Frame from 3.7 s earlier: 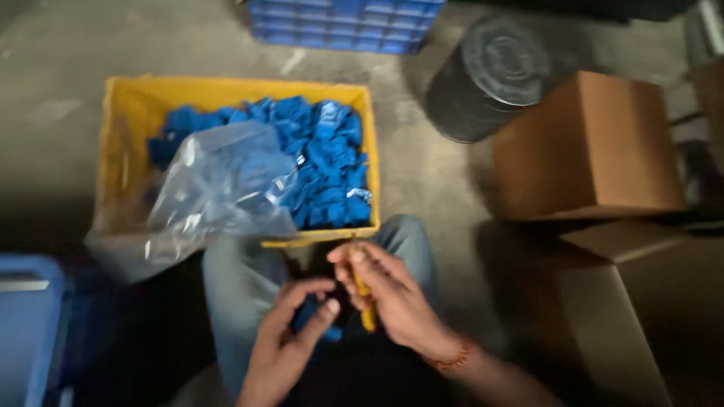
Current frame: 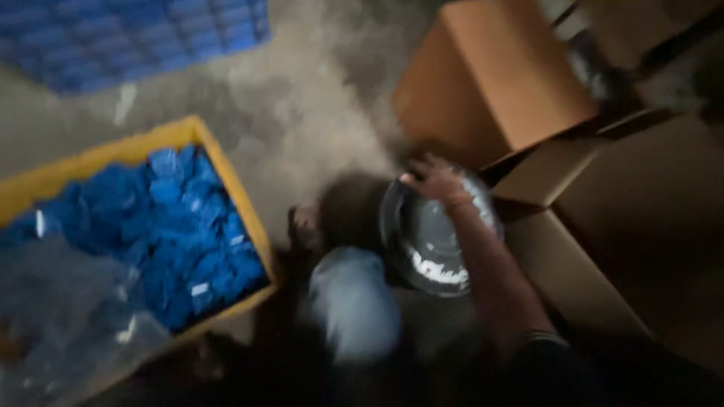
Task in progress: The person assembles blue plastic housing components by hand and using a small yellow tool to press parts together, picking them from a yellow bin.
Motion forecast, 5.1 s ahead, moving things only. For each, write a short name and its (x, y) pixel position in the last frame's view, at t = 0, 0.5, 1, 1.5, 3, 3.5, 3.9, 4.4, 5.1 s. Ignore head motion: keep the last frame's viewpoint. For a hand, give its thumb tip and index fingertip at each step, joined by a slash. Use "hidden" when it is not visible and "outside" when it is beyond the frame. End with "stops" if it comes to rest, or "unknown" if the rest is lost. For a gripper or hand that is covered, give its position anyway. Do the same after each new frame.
black round bucket with lid: (439, 234) (473, 301) (458, 363) outside stops
right hand: (400, 181)/(410, 162) (381, 255)/(394, 227) (401, 326)/(403, 297) (387, 326)/(396, 306) outside outside outside outside outside

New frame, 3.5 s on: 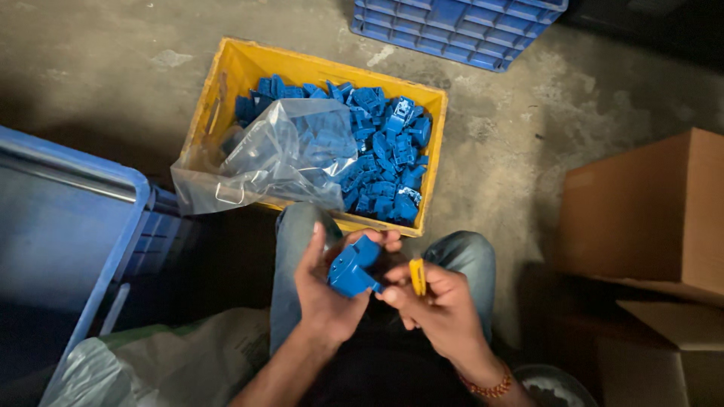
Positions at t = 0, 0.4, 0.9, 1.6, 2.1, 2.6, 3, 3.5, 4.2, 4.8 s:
yellow utility knife: (417, 278) (416, 271) (442, 277) (403, 285) (435, 286) (403, 301) (395, 299) (397, 298) (390, 307) (396, 300)
blue plastic housing part: (354, 268) (356, 270) (359, 274) (365, 261) (380, 266) (363, 283) (360, 292) stops
left hand: (314, 225)/(374, 236) (333, 230)/(365, 236) (331, 234)/(369, 240) (335, 239)/(354, 234) (358, 253)/(372, 234) (351, 237)/(371, 252) (354, 240)/(367, 264) (350, 237)/(368, 265) (342, 233)/(366, 264) (341, 233)/(364, 266)
right hand: (392, 289)/(387, 277) (389, 285)/(389, 268) (409, 274)/(410, 272) (387, 296)/(389, 290) (405, 286)/(408, 280) (404, 300)/(389, 291) (391, 299)/(388, 285) (390, 298)/(398, 288) (391, 307)/(392, 298) (386, 303)/(393, 291)

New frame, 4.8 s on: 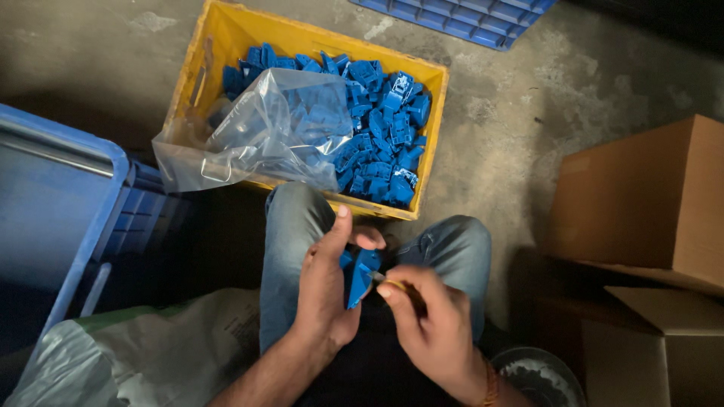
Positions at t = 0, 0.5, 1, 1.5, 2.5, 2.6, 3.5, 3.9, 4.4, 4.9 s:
yellow utility knife: (396, 285) (388, 294) (387, 310) (406, 334) (398, 295) (398, 294) (403, 301) (406, 275) (410, 267) (396, 286)
blue plastic housing part: (360, 276) (360, 276) (358, 276) (357, 277) (362, 298) (363, 297) (364, 294) (361, 270) (374, 273) (373, 273)
left hand: (339, 214)/(363, 249) (330, 218)/(362, 250) (328, 219)/(360, 249) (336, 231)/(366, 253) (389, 243)/(382, 273) (388, 242)/(380, 274) (385, 237)/(376, 272) (352, 220)/(365, 237) (360, 227)/(371, 243) (360, 229)/(369, 244)
right hand: (385, 288)/(393, 275) (387, 301)/(388, 292) (381, 327)/(380, 317) (382, 311)/(389, 301) (361, 327)/(393, 283) (361, 326)/(394, 285) (367, 321)/(401, 293) (403, 280)/(396, 278) (362, 306)/(400, 269) (358, 305)/(393, 284)

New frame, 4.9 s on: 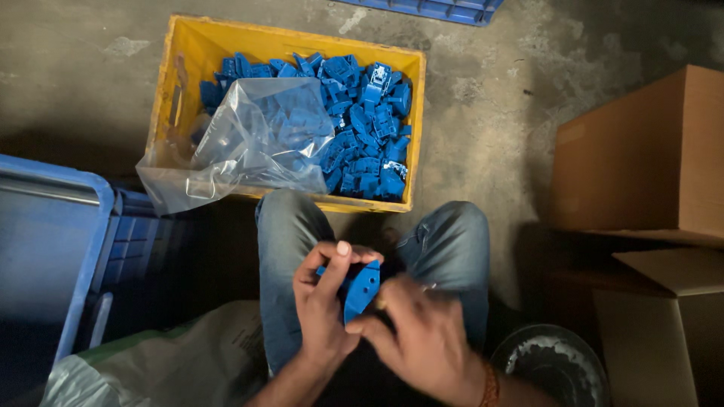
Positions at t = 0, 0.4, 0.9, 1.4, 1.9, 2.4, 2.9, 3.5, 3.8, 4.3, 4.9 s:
yellow utility knife: (385, 301) (394, 283) (399, 293) (385, 295) (374, 296) (377, 290) (383, 306) (409, 307) (446, 288) (433, 295) (425, 308)
blue plastic housing part: (361, 291) (364, 292) (364, 293) (356, 287) (352, 284) (352, 282) (354, 281) (363, 289) (361, 287) (373, 298) (369, 289)
left hand: (342, 248)/(354, 261) (346, 247)/(360, 263) (348, 246)/(356, 264) (329, 241)/(350, 253) (324, 239)/(345, 254) (325, 237)/(343, 255) (330, 234)/(347, 252) (357, 235)/(363, 252) (352, 234)/(360, 251) (377, 256)/(357, 222) (372, 262)/(364, 229)
right hand: (348, 325)/(382, 299) (350, 326)/(396, 289) (353, 323)/(395, 294) (345, 328)/(379, 291) (342, 323)/(373, 285) (341, 321)/(370, 292) (349, 319)/(371, 299) (389, 290)/(384, 280) (411, 280)/(413, 269) (400, 283)/(400, 273) (401, 292)/(393, 275)

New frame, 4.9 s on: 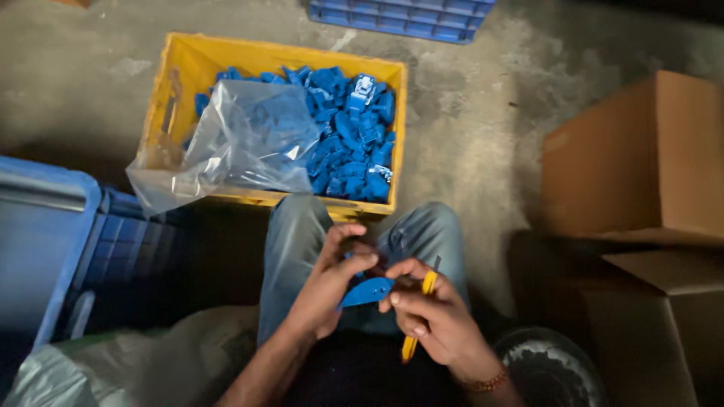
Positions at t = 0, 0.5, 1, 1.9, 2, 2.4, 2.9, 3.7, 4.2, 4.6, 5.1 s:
yellow utility knife: (420, 311) (422, 288) (398, 291) (400, 291) (401, 290) (415, 282) hidden hidden (409, 256) (406, 266) (411, 274)
blue plastic housing part: (366, 289) (356, 285) (356, 302) (348, 300) (348, 300) (350, 298) (372, 304) (360, 283) (351, 268) (360, 273) (360, 274)
left hand: (371, 262)/(365, 231) (374, 256)/(370, 263) (378, 265)/(368, 280) (370, 255)/(362, 279) (369, 255)/(363, 278) (367, 252)/(361, 275) (390, 263)/(394, 273) (377, 245)/(389, 228) (348, 240)/(366, 258) (358, 245)/(373, 263) (360, 245)/(371, 264)
right hand: (397, 293)/(390, 278) (419, 288)/(408, 290) (349, 323)/(380, 280) (357, 317)/(381, 292) (360, 315)/(381, 294) (366, 314)/(384, 297) (360, 285)/(351, 270) (375, 223)/(379, 206) (387, 273)/(391, 248) (363, 298)/(401, 270) (365, 299)/(400, 276)

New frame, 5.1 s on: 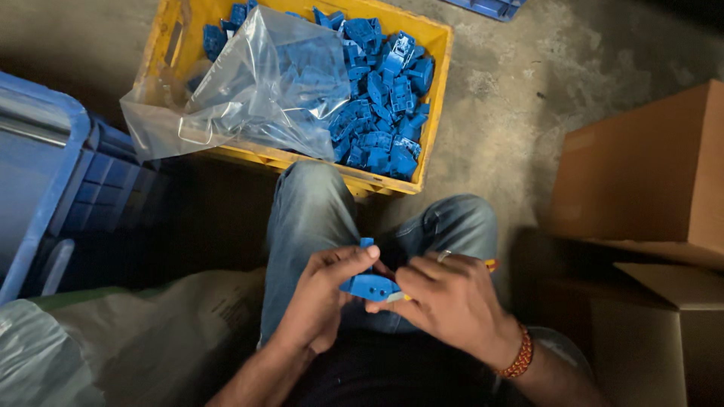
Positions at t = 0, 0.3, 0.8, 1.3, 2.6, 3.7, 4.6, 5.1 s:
yellow utility knife: (428, 288) (429, 278) (435, 285) (441, 301) (406, 271) (387, 347) (417, 282) (413, 272)
blue plastic housing part: (369, 284) (371, 286) (369, 283) (365, 277) (364, 276) (356, 268) (363, 279) (357, 282)
left hand: (372, 251)/(381, 273) (372, 253)/(384, 275) (372, 249)/(381, 273) (363, 243)/(381, 268) (352, 249)/(369, 247) (345, 245)/(361, 246) (343, 252)/(359, 236) (347, 247)/(360, 255)
right hand: (374, 314)/(416, 290) (373, 313)/(418, 284) (376, 308)/(417, 292) (399, 285)/(407, 283) (404, 271)/(402, 270) (389, 313)/(383, 341) (386, 271)/(386, 267) (377, 321)/(400, 264)

